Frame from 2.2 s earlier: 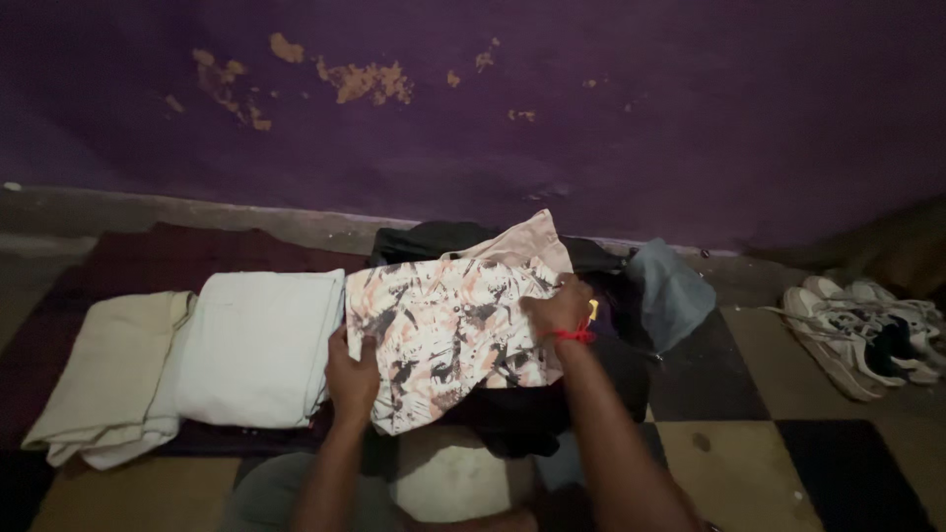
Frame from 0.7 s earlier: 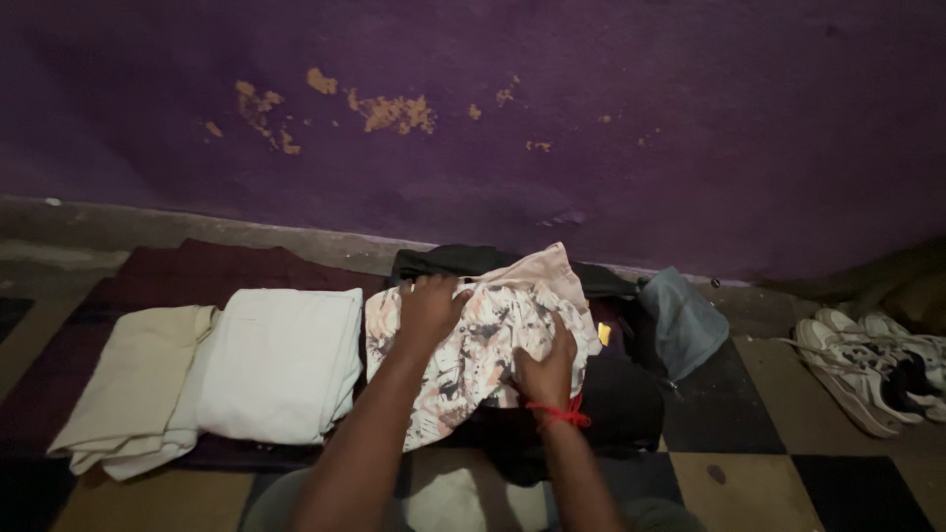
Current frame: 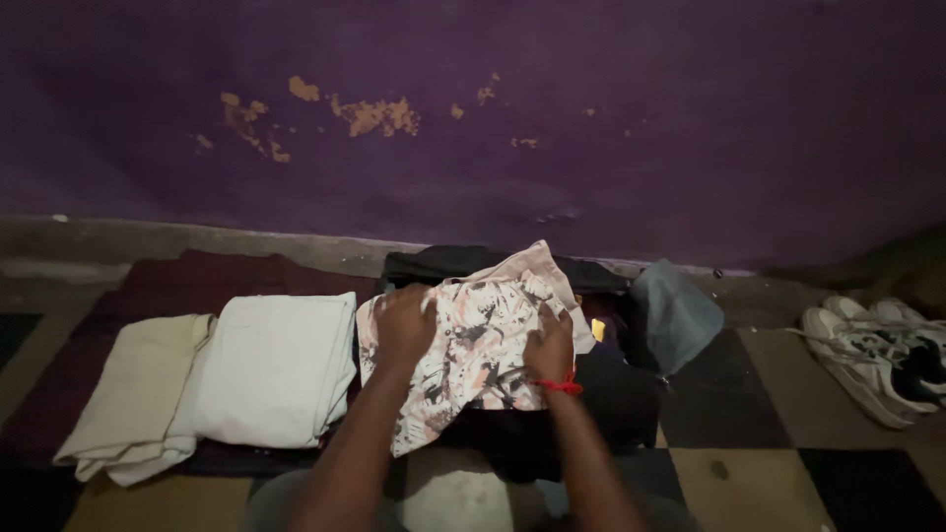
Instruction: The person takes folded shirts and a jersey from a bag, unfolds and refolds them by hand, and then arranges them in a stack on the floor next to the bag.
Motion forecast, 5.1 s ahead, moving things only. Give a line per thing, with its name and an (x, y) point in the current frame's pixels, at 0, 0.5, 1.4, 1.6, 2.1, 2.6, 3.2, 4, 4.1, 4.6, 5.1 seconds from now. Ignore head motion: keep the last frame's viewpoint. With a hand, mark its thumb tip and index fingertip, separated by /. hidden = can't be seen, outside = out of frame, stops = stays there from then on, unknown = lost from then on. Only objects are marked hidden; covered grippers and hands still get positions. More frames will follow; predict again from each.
white shirt with pink and black splatter print: (466, 349) (459, 348) (460, 351) (457, 353) (453, 354) (450, 352) (416, 382) (458, 317) (462, 300) (451, 343) (444, 365)
left hand: (433, 301)/(423, 286) (382, 363)/(363, 362) (371, 366)/(355, 364) (369, 366)/(352, 363) (371, 372)/(357, 367) (370, 364)/(373, 351) (336, 402)/(336, 378) (375, 316)/(372, 308) (378, 298)/(391, 306) (389, 340)/(401, 360) (376, 356)/(393, 361)
right hand: (534, 333)/(544, 304) (497, 373)/(490, 342) (511, 370)/(494, 346) (511, 380)/(497, 348) (504, 388)/(494, 347) (447, 419)/(468, 347) (459, 437)/(473, 360) (528, 309)/(522, 285) (530, 296)/(541, 277) (517, 322)/(523, 329) (523, 356)/(532, 357)

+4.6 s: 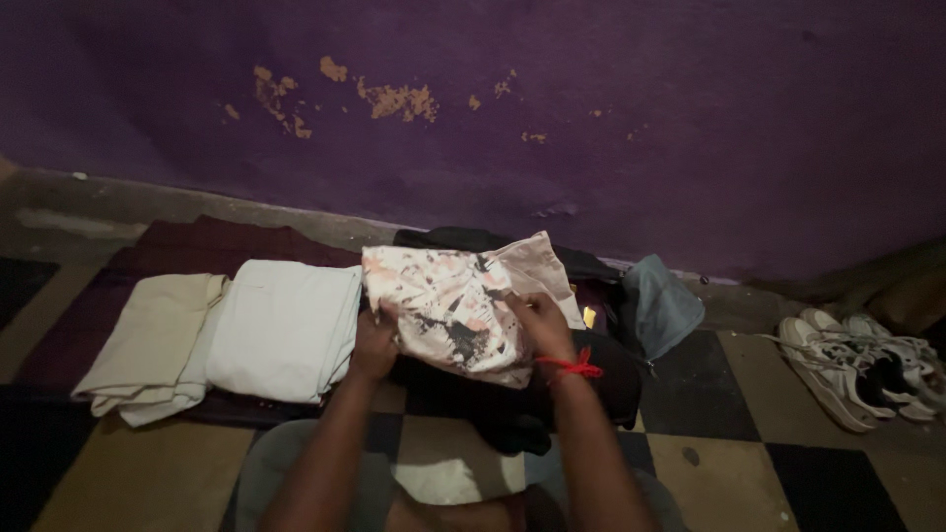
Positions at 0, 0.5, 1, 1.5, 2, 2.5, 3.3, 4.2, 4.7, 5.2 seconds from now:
white shirt with pink and black splatter print: (448, 312) (440, 332) (450, 328) (455, 269) (398, 412) (402, 414) (407, 415) (459, 414) (477, 433) (469, 447)
left hand: (391, 303)/(399, 325) (376, 319)/(392, 327) (421, 285)/(404, 282) (365, 342)/(391, 330) (386, 354)/(408, 336) (403, 369)/(417, 349) (419, 380)/(423, 359) (462, 409)/(454, 349) (482, 398)/(449, 328) (491, 403)/(492, 390)
right hand: (511, 295)/(516, 305) (514, 328)/(523, 330) (434, 371)/(426, 314) (483, 300)/(487, 276) (403, 376)/(432, 316) (422, 348)/(438, 329) (454, 354)/(484, 380) (468, 392)/(446, 345) (501, 381)/(463, 357) (492, 401)/(450, 379)

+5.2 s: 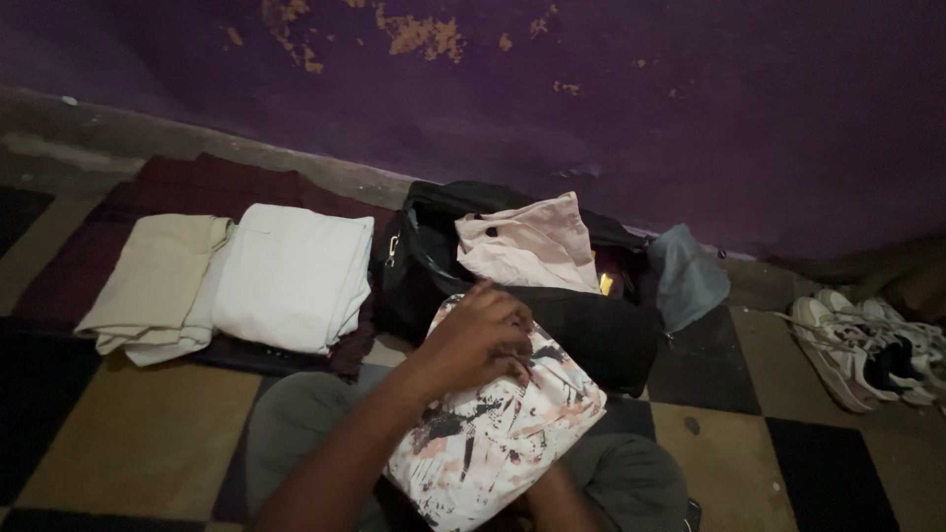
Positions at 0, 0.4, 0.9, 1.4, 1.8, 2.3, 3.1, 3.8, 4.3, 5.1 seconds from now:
white shirt with pink and black splatter print: (495, 414) (497, 412) (483, 425) (452, 366) (390, 298) (153, 277) (93, 243) (108, 258) (107, 256) (116, 247)
left hand: (520, 371)/(523, 357) (533, 374)/(543, 356) (492, 378)/(491, 337) (454, 342)/(440, 300) (348, 367)/(359, 310) (154, 325)/(127, 281) (200, 251)/(169, 213) (208, 258)/(174, 219) (200, 266)/(175, 225) (213, 248)/(159, 225)
right hand: (521, 369)/(475, 342) (525, 384)/(478, 357) (508, 401)/(460, 376) (510, 341)/(515, 323) (486, 247)/(471, 244) (219, 291)/(239, 263) (168, 335)/(172, 315) (193, 360)/(192, 346) (182, 366)/(175, 343) (353, 322)/(352, 294)

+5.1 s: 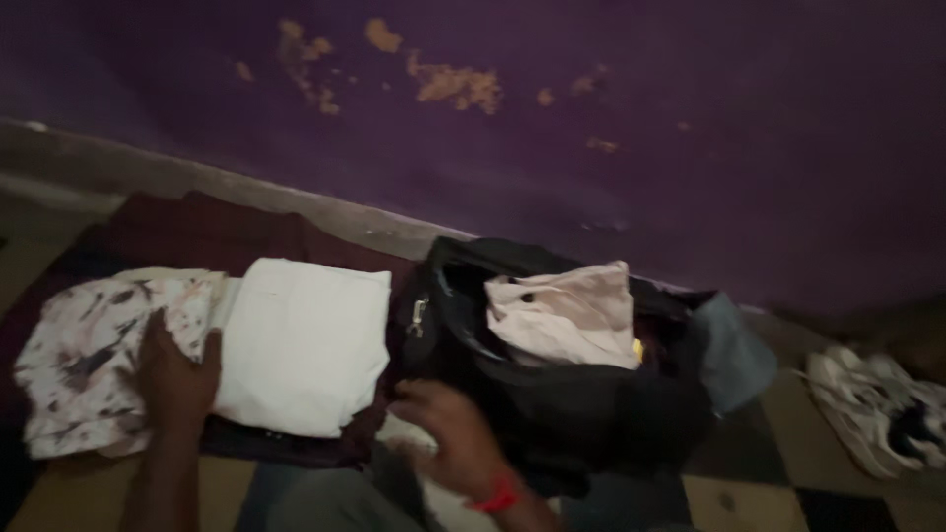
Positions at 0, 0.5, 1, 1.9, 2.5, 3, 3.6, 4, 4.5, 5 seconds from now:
white shirt with pink and black splatter print: (111, 359) (214, 376) stops
pale pink shirt: (565, 315) (565, 315) (568, 311) (542, 340) (549, 328) (544, 334) (604, 278) (656, 345) (570, 374) (582, 377)
black duffel bag: (554, 369) (554, 369) (554, 369) (568, 371) (583, 373) (605, 336) stops
left hand: (219, 334)/(156, 311) (556, 357)/(549, 336) (582, 351)/(565, 324) (612, 446)/(590, 437) (576, 396)/(556, 394) (532, 313)/(541, 329) (580, 322)/(584, 310) (580, 319)/(585, 303) (456, 336)/(445, 314) (674, 471)/(655, 396)
right hand: (397, 444)/(395, 409) (629, 461)/(631, 447) (676, 347)/(678, 329) (597, 337)/(595, 308) (610, 319)/(607, 304) (602, 334)/(593, 313) (746, 253)/(730, 231) (942, 230)/(913, 213) (712, 348)/(703, 343) (724, 388)/(716, 357)

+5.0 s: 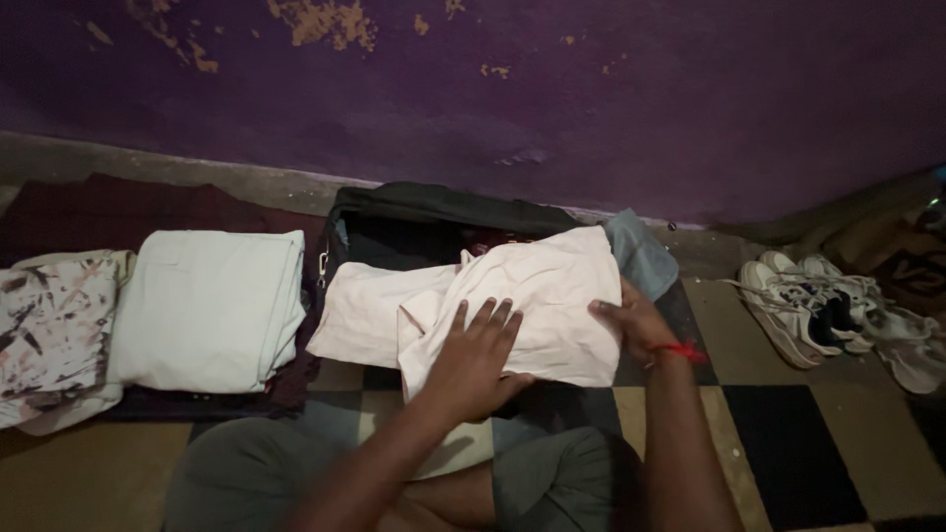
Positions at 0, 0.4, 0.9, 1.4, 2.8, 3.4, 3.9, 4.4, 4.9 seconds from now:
pale pink shirt: (485, 312) (505, 296) (421, 287) (414, 357) (438, 389) (403, 349) (398, 333) (412, 354) (472, 415)
left hand: (529, 381)/(514, 315) (510, 294)/(495, 265) (373, 267)/(416, 233) (355, 345)/(398, 306) (355, 397)/(404, 361) (327, 366)/(373, 316) (304, 357)/(358, 302) (335, 392)/(400, 338) (335, 449)/(415, 385)
right hand: (593, 303)/(595, 276) (591, 269)/(614, 204) (482, 305)/(482, 286) (534, 320)/(548, 240) (565, 314)/(564, 326) (423, 462)/(449, 399) (406, 452)/(401, 411) (527, 357)/(461, 341) (505, 389)/(444, 377)

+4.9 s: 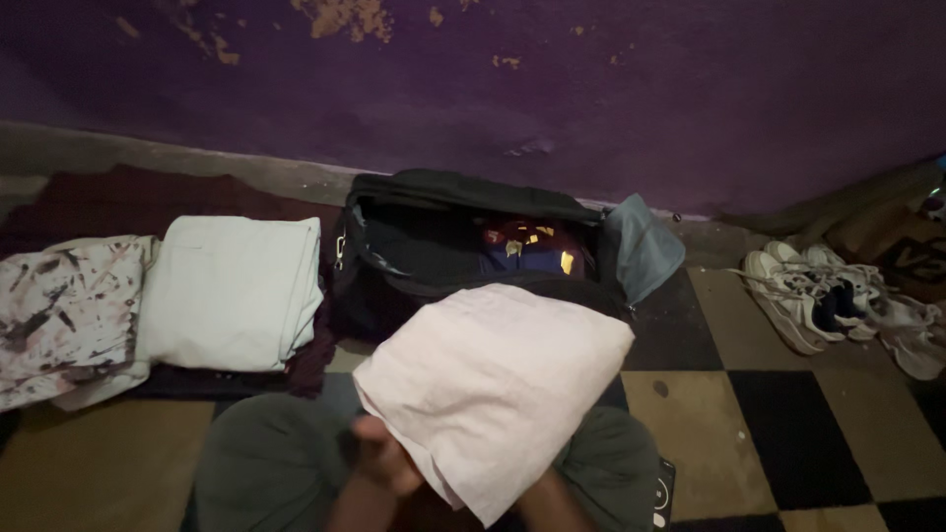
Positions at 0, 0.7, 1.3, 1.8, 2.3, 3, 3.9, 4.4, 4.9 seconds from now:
pale pink shirt: (491, 389) (481, 380) (431, 389) (423, 405) (422, 395) (407, 390) (414, 362) (358, 399) (373, 403)
left hand: (360, 418)/(434, 361) (469, 375)/(469, 325) (410, 369)/(448, 338) (392, 382)/(426, 362) (361, 363)/(403, 341) (360, 365)/(376, 349) (362, 429)/(338, 352) (319, 439)/(369, 366) (310, 411)/(371, 342)
right hand: (523, 362)/(462, 354) (495, 370)/(478, 337) (411, 393)/(438, 333) (480, 330)/(462, 351) (468, 349)/(459, 338) (452, 357)/(447, 331) (466, 321)/(462, 305) (437, 353)/(470, 306) (339, 405)/(380, 311)

